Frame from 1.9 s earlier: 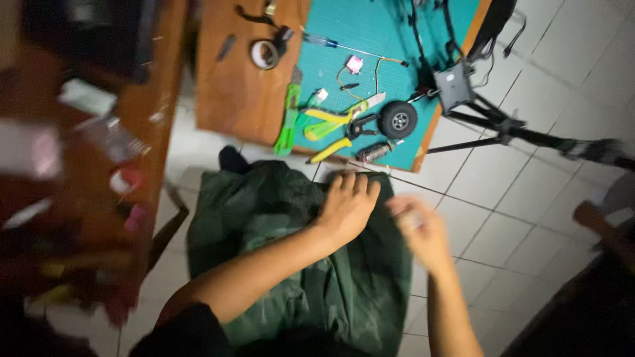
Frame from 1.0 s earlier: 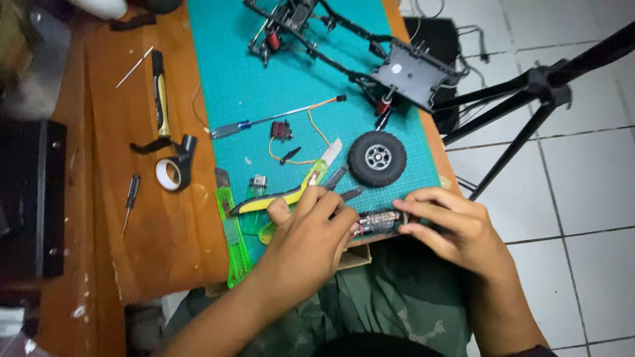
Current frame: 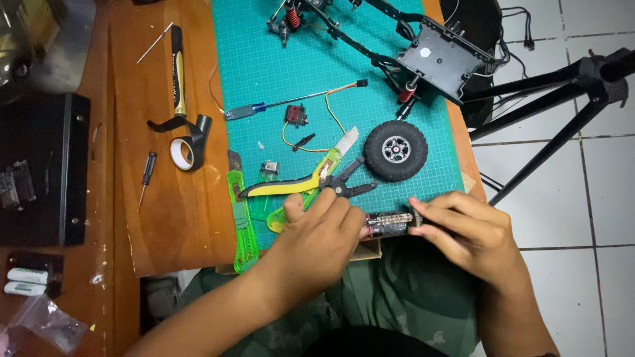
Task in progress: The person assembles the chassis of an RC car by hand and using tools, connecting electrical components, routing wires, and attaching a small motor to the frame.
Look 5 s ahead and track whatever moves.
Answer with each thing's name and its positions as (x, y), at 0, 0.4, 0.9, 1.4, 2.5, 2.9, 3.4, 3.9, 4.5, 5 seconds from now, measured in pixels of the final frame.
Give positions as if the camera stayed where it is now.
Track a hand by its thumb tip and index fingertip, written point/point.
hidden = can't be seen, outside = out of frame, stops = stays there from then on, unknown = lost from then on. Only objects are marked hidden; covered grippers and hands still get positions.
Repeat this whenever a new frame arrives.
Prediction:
small motor with gearbox and wires: (390, 223) (387, 222) (387, 223) (386, 219) (388, 225) (387, 224) (380, 227) (404, 217) (231, 187) (210, 188)
black RC car chassis: (382, 38) (382, 38) (382, 38) (382, 38) (382, 38) (382, 38) (382, 38) (382, 38) outside (347, 130)
left hand: (359, 235)/(351, 230) (344, 236)/(356, 228) (340, 231)/(354, 227) (347, 224)/(358, 218) (347, 241)/(346, 239) (350, 238)/(352, 233) (344, 239)/(349, 233) (388, 251)/(386, 224) (220, 248)/(228, 207) (149, 228)/(176, 179)
right hand: (412, 230)/(415, 200) (407, 229)/(407, 199) (404, 228)/(404, 198) (403, 226)/(407, 195) (404, 220)/(416, 208) (401, 221)/(412, 211) (401, 223)/(412, 210) (417, 230)/(439, 179) (362, 30)/outside (361, 210)/(302, 119)

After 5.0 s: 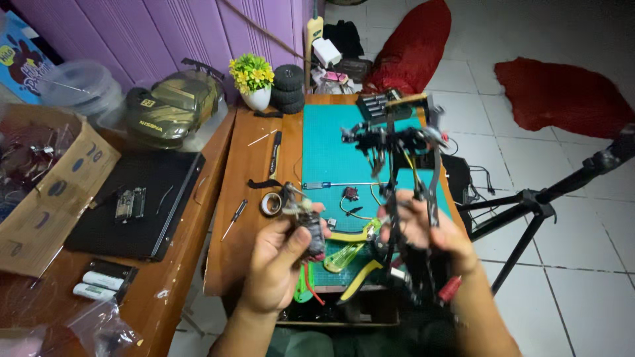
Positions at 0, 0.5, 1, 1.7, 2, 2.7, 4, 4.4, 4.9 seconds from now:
small motor with gearbox and wires: (309, 230) (352, 236) (311, 206) (303, 183) (304, 182) (275, 186) (297, 206) (359, 227) (383, 206)
black RC car chassis: (409, 203) (388, 218) (369, 219) (370, 202) (372, 204) (346, 205) (389, 201) stops
left hand: (304, 231)/(318, 209) (362, 245)/(357, 229) (323, 207)/(329, 201) (304, 179)/(314, 173) (306, 180)/(309, 171) (257, 173)/(288, 176) (281, 192)/(308, 196) (344, 210)/(364, 217) (386, 220)/(388, 198)
right hand: (436, 231)/(387, 192) (395, 233)/(371, 211) (370, 212)/(358, 201) (381, 200)/(380, 189) (388, 203)/(381, 191) (362, 206)/(351, 203) (399, 232)/(394, 206) (361, 257)/(368, 200) (409, 241)/(429, 187)

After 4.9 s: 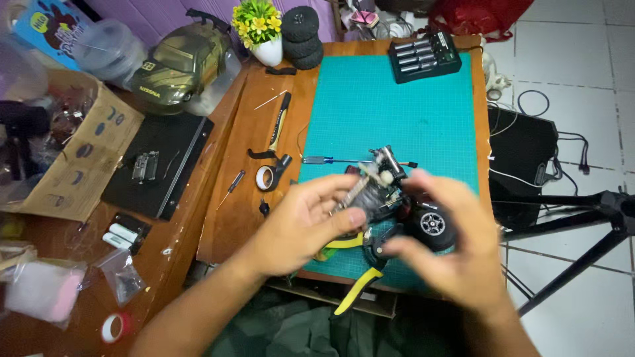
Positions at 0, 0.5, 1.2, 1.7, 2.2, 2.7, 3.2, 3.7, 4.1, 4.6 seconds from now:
small motor with gearbox and wires: (361, 198) (319, 202) (332, 189) (365, 178) hidden hidden hidden hidden hidden (327, 216)
black RC car chassis: (389, 193) (347, 232) (347, 224) (355, 212) (348, 211) (345, 222) (342, 225) (335, 214) (333, 221) (322, 212)
left hand: (358, 216)/(373, 189) (317, 217)/(328, 199) (332, 190)/(345, 176) (365, 174)/(362, 174) (357, 175)/(349, 182) (360, 180)/(352, 188) (364, 191)/(356, 195) (370, 209)/(342, 175) (369, 196)/(341, 178) (336, 178)/(321, 170)
right hand: (387, 244)/(416, 179) (385, 196)/(374, 186) (376, 201)/(375, 189) (377, 197)/(373, 188) (372, 196)/(369, 186) (370, 200)/(371, 190) (367, 200)/(370, 191) (356, 224)/(382, 200) (342, 228)/(343, 180) (334, 224)/(333, 194)

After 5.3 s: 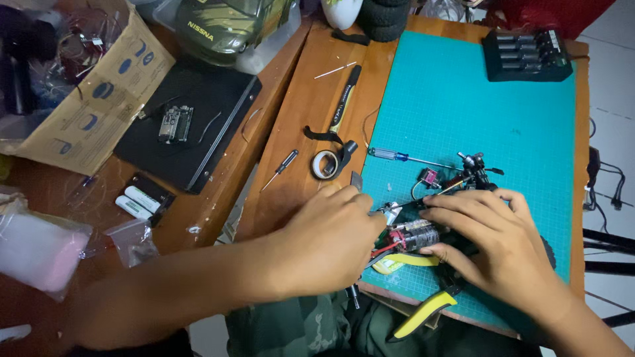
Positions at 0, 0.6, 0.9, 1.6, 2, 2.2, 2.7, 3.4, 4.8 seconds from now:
small motor with gearbox and wires: (417, 235) (417, 233) (416, 231) (415, 234) (426, 239) (431, 241) (461, 226) (438, 217) (410, 213)
black RC car chassis: (422, 218) (419, 216) (420, 216) (411, 210) (401, 211) (401, 212) (405, 208) (429, 196) (451, 202)
left hand: (365, 249)/(368, 231) (376, 236)/(368, 234) (376, 234)/(366, 237) (382, 246)/(379, 232) (367, 249)/(367, 236) (371, 247)/(368, 243) (372, 250)/(373, 237) (393, 254)/(385, 254) (378, 246)/(371, 230)
right hand: (429, 251)/(429, 213) (431, 247)/(431, 212) (428, 248)/(430, 207) (420, 232)/(411, 223) (434, 234)/(428, 228) (439, 231)/(435, 229) (475, 215)/(467, 217) (450, 204)/(441, 204) (421, 206)/(413, 198)

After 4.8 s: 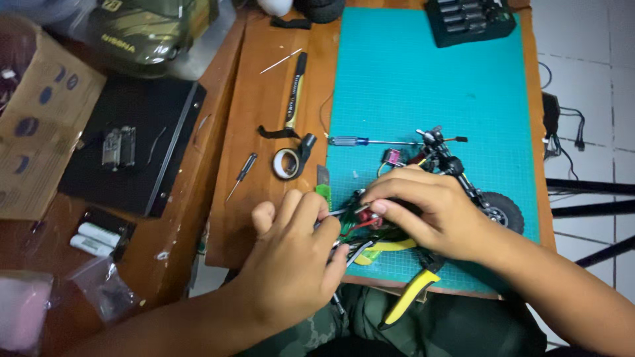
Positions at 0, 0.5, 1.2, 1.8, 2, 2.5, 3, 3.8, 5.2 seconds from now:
small motor with gearbox and wires: (370, 215) (374, 233) (383, 220) (350, 234) (349, 233) (347, 230) (351, 237) (347, 240) (347, 243)
black RC car chassis: (407, 198) (351, 214) (341, 223) (356, 214) (366, 202) (378, 204) (382, 202) (386, 202) (392, 188)
left hand: (343, 255)/(334, 241) (318, 261)/(312, 252) (328, 264)/(318, 251) (320, 253)/(314, 246) (322, 249)/(319, 242) (332, 260)/(324, 246) (328, 256)/(325, 245) (327, 256)/(324, 244) (326, 259)/(326, 250)
right hand: (379, 206)/(371, 200) (380, 223)/(374, 219) (391, 213)/(383, 207) (361, 226)/(354, 217) (360, 229)/(351, 221) (354, 228)/(348, 217) (360, 235)/(349, 224) (372, 253)/(348, 224) (375, 245)/(349, 228)

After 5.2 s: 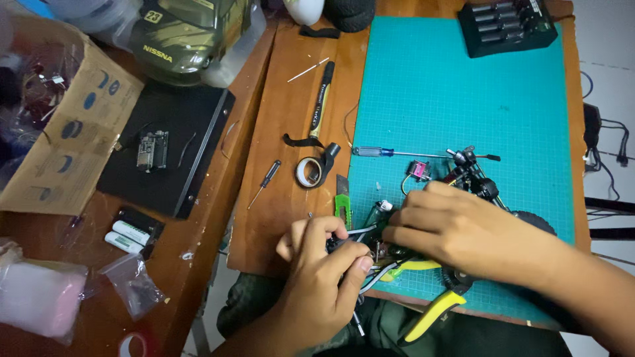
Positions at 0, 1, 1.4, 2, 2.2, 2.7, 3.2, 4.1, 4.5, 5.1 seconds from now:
small motor with gearbox and wires: (387, 249) (390, 254) (388, 250) (384, 258) (384, 261) hidden hidden hidden (402, 255) (401, 253)
black RC car chassis: (437, 193) (443, 195) (437, 204) (430, 209) (432, 209) (430, 213) (432, 215) (430, 223) (429, 233) (435, 236)
left hand: (365, 264)/(366, 255) (369, 265)/(364, 254) (370, 264)/(365, 255) (372, 264)/(367, 253) (371, 266)/(366, 257) (372, 268)/(365, 259) (371, 266)/(366, 257) (370, 281)/(377, 255) (391, 269)/(386, 248) (391, 267)/(386, 249)
right hand: (417, 252)/(389, 233) (403, 255)/(392, 242) (407, 262)/(387, 244) (414, 276)/(380, 249) (419, 278)/(380, 246) (419, 278)/(378, 244) (417, 278)/(380, 246) (398, 292)/(408, 280) outside (461, 291)/(454, 265)

